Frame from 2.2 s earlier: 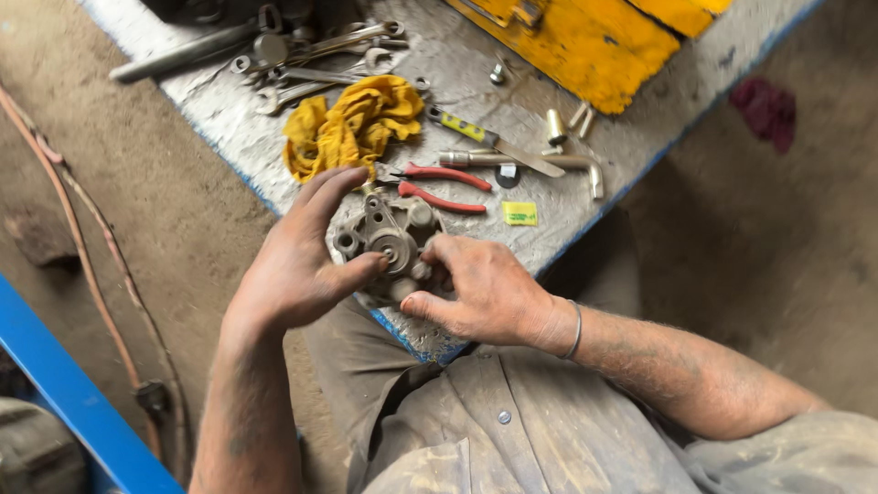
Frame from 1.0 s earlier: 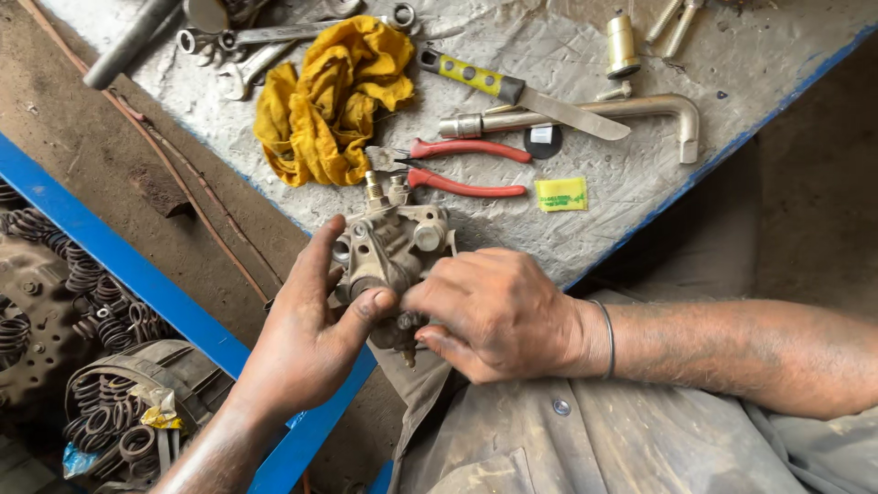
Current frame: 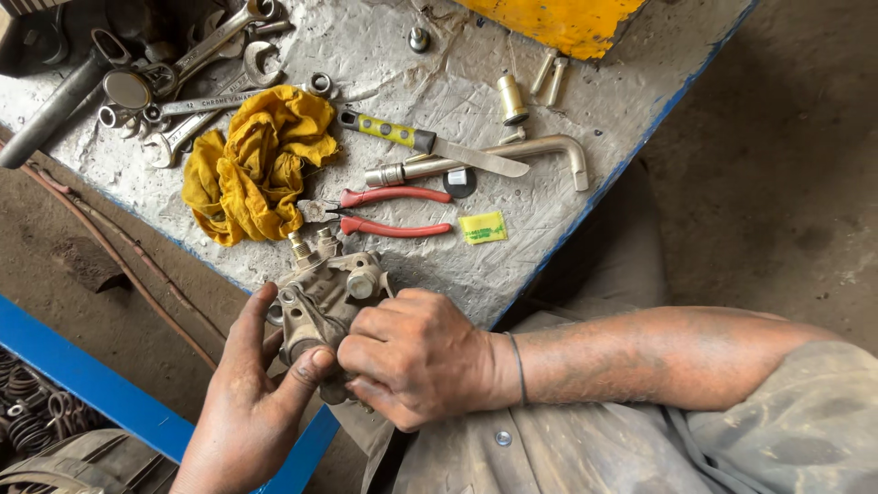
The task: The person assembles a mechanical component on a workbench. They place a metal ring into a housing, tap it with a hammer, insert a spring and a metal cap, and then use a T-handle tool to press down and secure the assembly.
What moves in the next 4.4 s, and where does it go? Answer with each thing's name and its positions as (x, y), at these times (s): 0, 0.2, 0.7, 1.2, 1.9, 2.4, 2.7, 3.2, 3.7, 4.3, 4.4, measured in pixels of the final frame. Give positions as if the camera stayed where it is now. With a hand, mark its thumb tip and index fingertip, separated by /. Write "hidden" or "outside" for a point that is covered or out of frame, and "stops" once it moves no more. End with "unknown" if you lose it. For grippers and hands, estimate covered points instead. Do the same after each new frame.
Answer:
grey metal pump housing: (327, 302) (325, 302) (325, 305) (320, 312) (330, 325) (315, 351) (316, 347) (313, 345) (322, 348) (319, 347) (311, 361)
small steel bolt: (512, 137) (512, 137) (512, 137) (512, 137) (499, 124) (491, 116) (495, 98) (341, 221) (258, 306) hidden hidden
left hand: (325, 351)/(267, 284) (322, 348)/(266, 284) (321, 348)/(266, 287) (319, 352)/(260, 280) (314, 345)/(271, 253) (296, 353)/(277, 320) (320, 349)/(284, 327) (320, 347)/(264, 308) (323, 341)/(280, 310) (316, 341)/(272, 308) (305, 354)/(264, 321)
right hand: (359, 391)/(358, 367) (357, 389)/(344, 364) (354, 393)/(346, 364) (354, 398)/(354, 373) (510, 149)/(501, 137) (501, 126)/(503, 113) (492, 115)/(493, 86) (362, 226)/(348, 208) (295, 309)/(265, 313) (277, 309)/(288, 277) (287, 288)/(311, 255)

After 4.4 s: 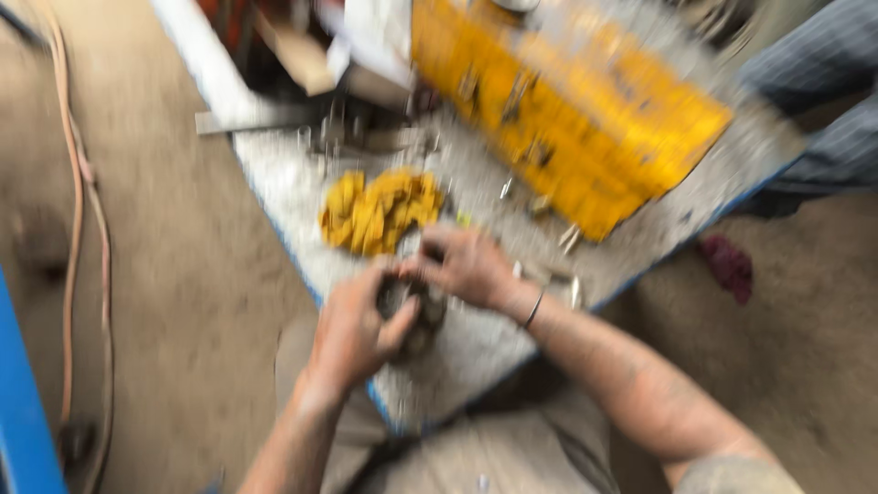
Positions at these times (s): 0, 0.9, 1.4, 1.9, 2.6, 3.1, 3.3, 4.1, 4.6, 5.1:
grey metal pump housing: (414, 310) (415, 293) (403, 305) (432, 311) (433, 330) stops
L-shaped socket wrench: (546, 270) (546, 270) (546, 270) (546, 270) (551, 262) (576, 245) (492, 246) (342, 273) (320, 260) (225, 308)
left hand: (416, 303)/(405, 268) (439, 298)/(387, 258) (419, 306)/(381, 258) (417, 328)/(376, 283) (424, 324)/(382, 275) (442, 325)/(383, 261) (447, 324)/(387, 258) (443, 328)/(398, 268) (444, 325)/(399, 269) (442, 316)/(395, 266)
right hand: (407, 267)/(430, 258) (410, 259)/(426, 257) (389, 272)/(412, 271) (436, 242)/(454, 244) (601, 277)/(606, 271) (623, 220)/(623, 211) (584, 196)/(586, 187) (427, 224)/(424, 212) (391, 223)/(388, 210) (407, 242)/(399, 248)

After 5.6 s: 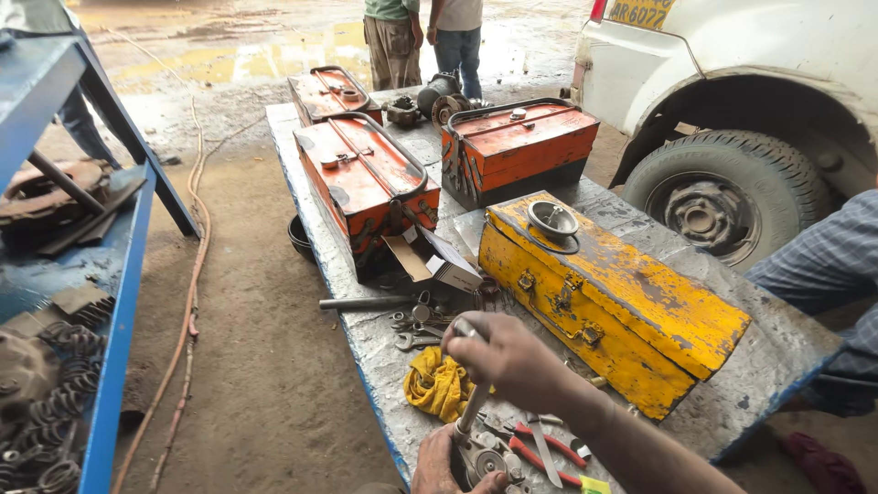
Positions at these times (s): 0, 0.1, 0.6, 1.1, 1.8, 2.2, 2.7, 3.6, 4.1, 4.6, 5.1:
L-shaped socket wrench: (477, 398) (477, 383) (478, 384) (486, 359) (483, 372) (463, 370) (479, 368) (526, 388) (507, 432) (504, 438) (501, 427)
left hand: (501, 480)/(460, 428) (503, 479)/(458, 430) (507, 464)/(468, 411) (510, 461)/(468, 411) (510, 458)/(470, 407) (509, 457)/(470, 406) (508, 453)/(470, 405) (497, 441)/(463, 403) (494, 439)/(465, 404) stops
right hand: (450, 347)/(457, 348) (456, 323)/(450, 330) (489, 345)/(479, 335) (497, 302)/(484, 311) (463, 313)/(475, 332) (476, 318)/(493, 311) (450, 296)/(475, 316) (607, 307)/(573, 330) (544, 330)/(527, 370) (530, 411)/(549, 426) (493, 352)/(504, 382)

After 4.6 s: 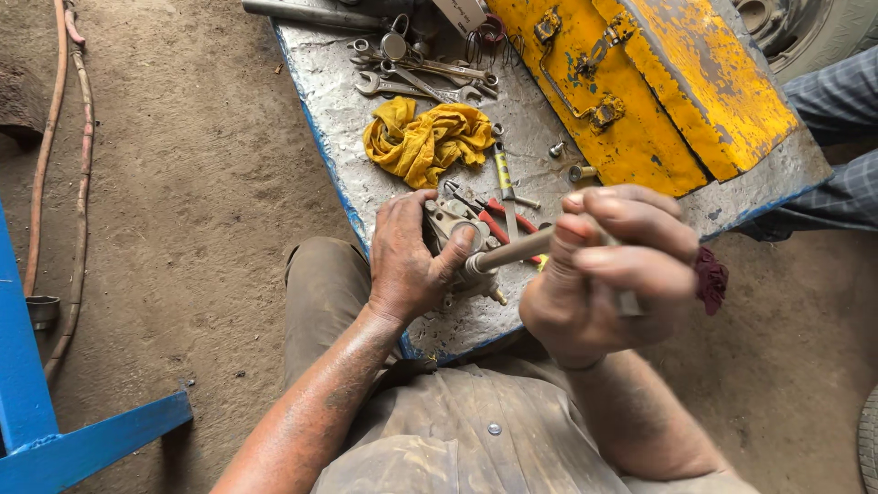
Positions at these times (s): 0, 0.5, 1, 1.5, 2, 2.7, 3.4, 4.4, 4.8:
grey metal pump housing: (461, 250) (459, 249) (460, 249) (458, 248) (454, 247) (439, 255) (443, 254) (457, 269) (452, 241)
L-shaped socket wrench: (532, 246) (544, 227) (541, 239) (507, 255) (542, 242) (544, 311) (538, 281) (590, 190) (581, 237)
small steel bolt: (431, 206) (428, 205) (429, 207) (426, 208) (418, 206) (412, 237) (406, 228) (410, 215) (411, 210)
left hand: (471, 234)/(431, 194) (467, 231)/(428, 195) (466, 232)/(428, 196) (468, 233)/(428, 197) (461, 230)/(419, 195) (450, 257)/(411, 221) (446, 250)/(404, 217) (466, 244)/(423, 205) (459, 227)/(412, 199)
right hand: (570, 211)/(598, 236) (542, 102)/(541, 160) (596, 204)/(640, 229) (499, 215)/(517, 234) (626, 194)/(619, 141) (519, 260)/(535, 305) (523, 167)/(488, 150) (562, 227)/(568, 184) (623, 189)/(629, 197)

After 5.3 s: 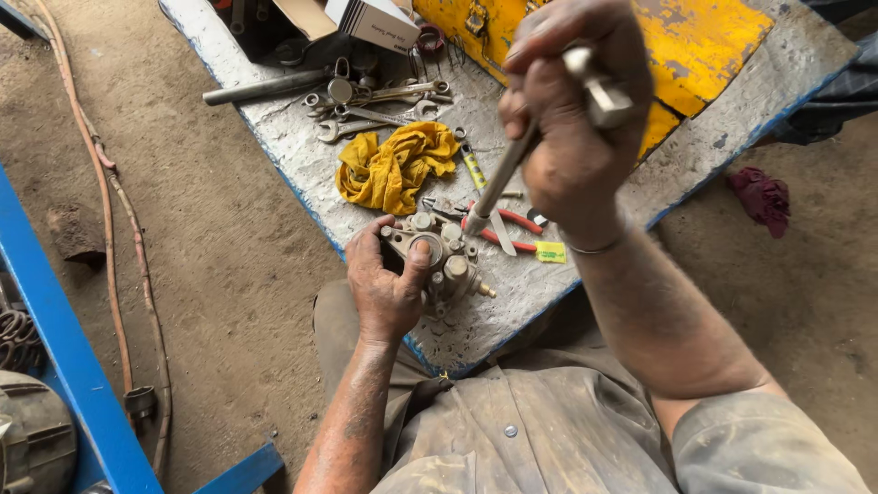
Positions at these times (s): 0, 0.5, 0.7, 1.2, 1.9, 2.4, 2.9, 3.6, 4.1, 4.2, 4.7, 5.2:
grey metal pump housing: (436, 261) (428, 260) (422, 272) (430, 276) (430, 265) (438, 260) (441, 260) (438, 271) (433, 263) (433, 262) (427, 276) (431, 265)
L-shaped socket wrench: (510, 162) (492, 214) (479, 244) (464, 232) (485, 180) (520, 160) (499, 197) (481, 180) (510, 160) (509, 156) (485, 193) (498, 181)
small steel bolt: (387, 232) (393, 237) (396, 239) (402, 245) (383, 245) (398, 231) (391, 230) (391, 230) (386, 230) stops
left hand: (426, 245)/(392, 219) (435, 252)/(399, 222) (431, 257)/(395, 225) (444, 263)/(405, 235) (426, 251)/(386, 236) (438, 249)/(401, 223) (435, 246)/(394, 221) stops
right hand: (549, 57)/(548, 57) (454, 184)/(471, 158) (426, 237)/(422, 210) (392, 213)/(461, 204) (504, 80)/(488, 49) (490, 173)/(506, 183) (441, 83)/(467, 128) (465, 139)/(455, 136) (460, 53)/(456, 83) (501, 64)/(485, 83) (463, 147)/(469, 157) (448, 52)/(435, 75)

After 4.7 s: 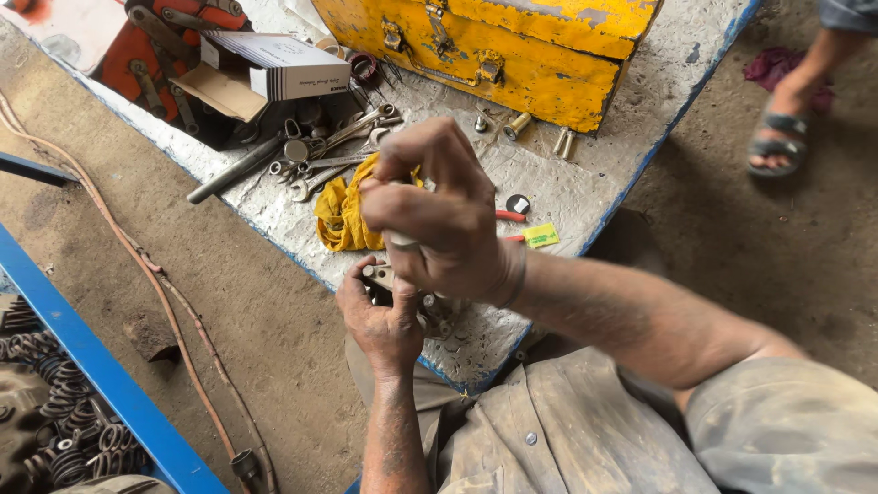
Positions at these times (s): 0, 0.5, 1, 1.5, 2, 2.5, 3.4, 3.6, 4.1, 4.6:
grey metal pump housing: (423, 302) (423, 291) (437, 297) (425, 295) (421, 286) (422, 285) (427, 286) (425, 287) stops
L-shaped socket wrench: (403, 236) (421, 215) (377, 214) (391, 204) (402, 196) (383, 223) (422, 251) (393, 257) (388, 213) (392, 222)
right hand: (370, 200)/(373, 211) (322, 121)/(325, 141) (389, 220)/(361, 202) (375, 220)/(384, 234) (344, 114)/(326, 101) (363, 167)/(405, 154) (352, 238)/(351, 239) (282, 245)/(273, 252) (326, 101)/(307, 119) (369, 154)/(394, 131)

